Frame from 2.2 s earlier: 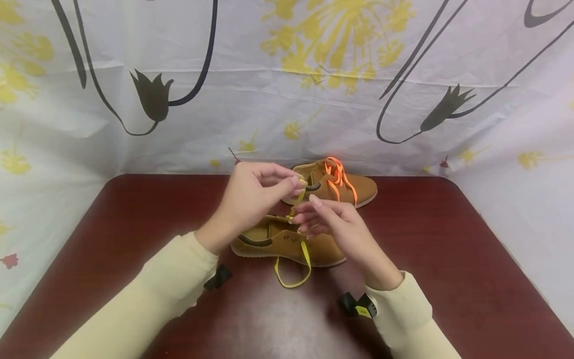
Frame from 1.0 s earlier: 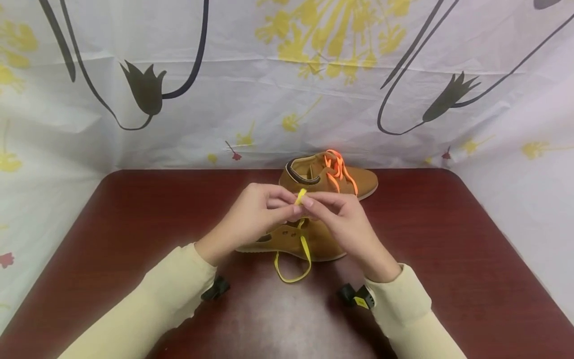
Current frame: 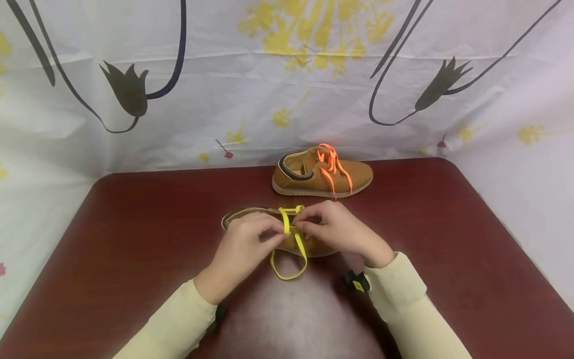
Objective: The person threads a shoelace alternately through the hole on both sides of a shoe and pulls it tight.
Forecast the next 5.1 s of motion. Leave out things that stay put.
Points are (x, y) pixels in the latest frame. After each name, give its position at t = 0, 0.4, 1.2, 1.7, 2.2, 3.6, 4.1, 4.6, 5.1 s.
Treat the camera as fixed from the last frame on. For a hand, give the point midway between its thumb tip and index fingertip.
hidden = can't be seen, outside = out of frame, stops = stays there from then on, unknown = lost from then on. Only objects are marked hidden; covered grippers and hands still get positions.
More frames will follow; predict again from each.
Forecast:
yellow shoelace: (296, 237) (297, 238) (296, 239) (296, 238) (294, 236) (291, 229) stops
right hand: (301, 228) (301, 229) (304, 232) (296, 231) (294, 227) (307, 180) (315, 159) (317, 153) (307, 190)

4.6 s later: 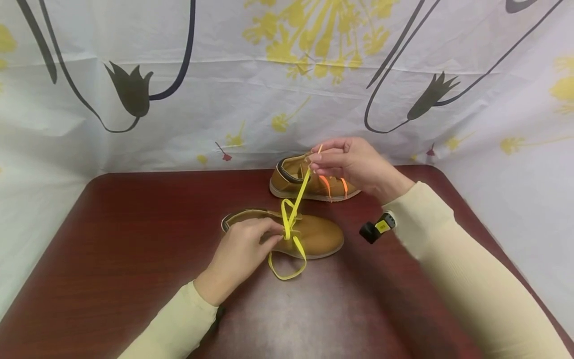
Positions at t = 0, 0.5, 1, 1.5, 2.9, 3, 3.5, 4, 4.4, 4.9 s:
right hand: (316, 157) (306, 193) (294, 209) (293, 212) (291, 205) (292, 205) (288, 197) (289, 195) (289, 196) (294, 198)

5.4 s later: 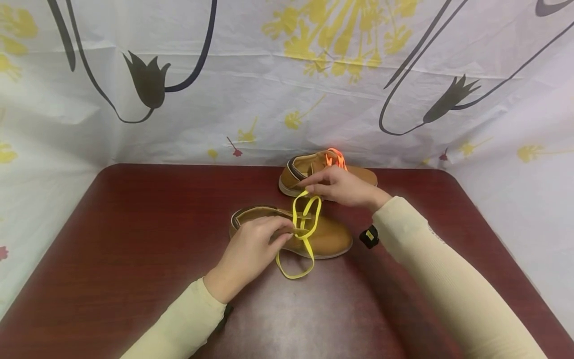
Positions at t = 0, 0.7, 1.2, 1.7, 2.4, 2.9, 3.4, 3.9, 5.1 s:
yellow shoelace: (304, 232) (303, 222) (301, 219) (302, 219) (303, 228) stops
right hand: (308, 187) (314, 150) (327, 119) (334, 106) (329, 186) (306, 238) (290, 272) (291, 258) (292, 270)

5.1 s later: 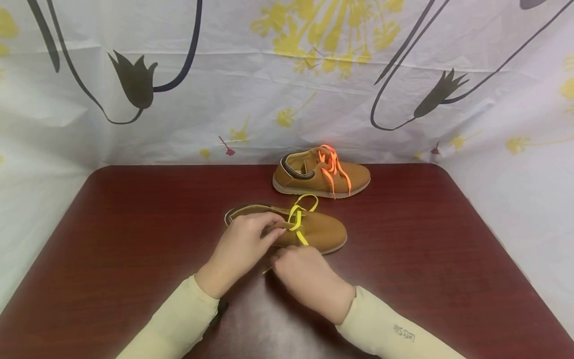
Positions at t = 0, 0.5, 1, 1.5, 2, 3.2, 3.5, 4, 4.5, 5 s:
right hand: (286, 267) (290, 281) (293, 290) (290, 295) (290, 307) (289, 286) (295, 275) (306, 245) (313, 222) (308, 212)

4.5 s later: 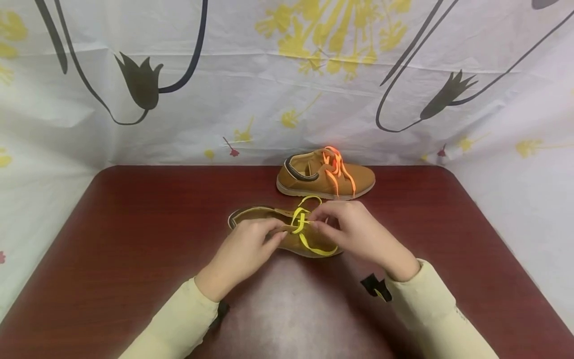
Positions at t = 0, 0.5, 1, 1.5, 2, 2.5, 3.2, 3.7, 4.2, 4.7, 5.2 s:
right hand: (317, 224) (311, 214) (307, 220) (304, 224) (303, 224) (301, 227) (297, 237) (309, 223) (323, 211) (307, 208) (308, 208)

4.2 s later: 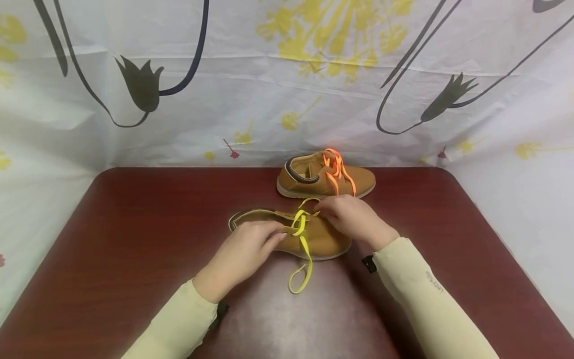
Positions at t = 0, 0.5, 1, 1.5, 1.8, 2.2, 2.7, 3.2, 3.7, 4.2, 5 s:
left hand: (291, 234) (291, 235) (291, 235) (292, 236) (288, 231) (284, 217) (289, 219) (292, 214) (292, 208) (292, 206) (301, 213)
right hand: (323, 213) (307, 210) (309, 209) (311, 209) (316, 208) (321, 206) (317, 204) (309, 197) (304, 205) stops

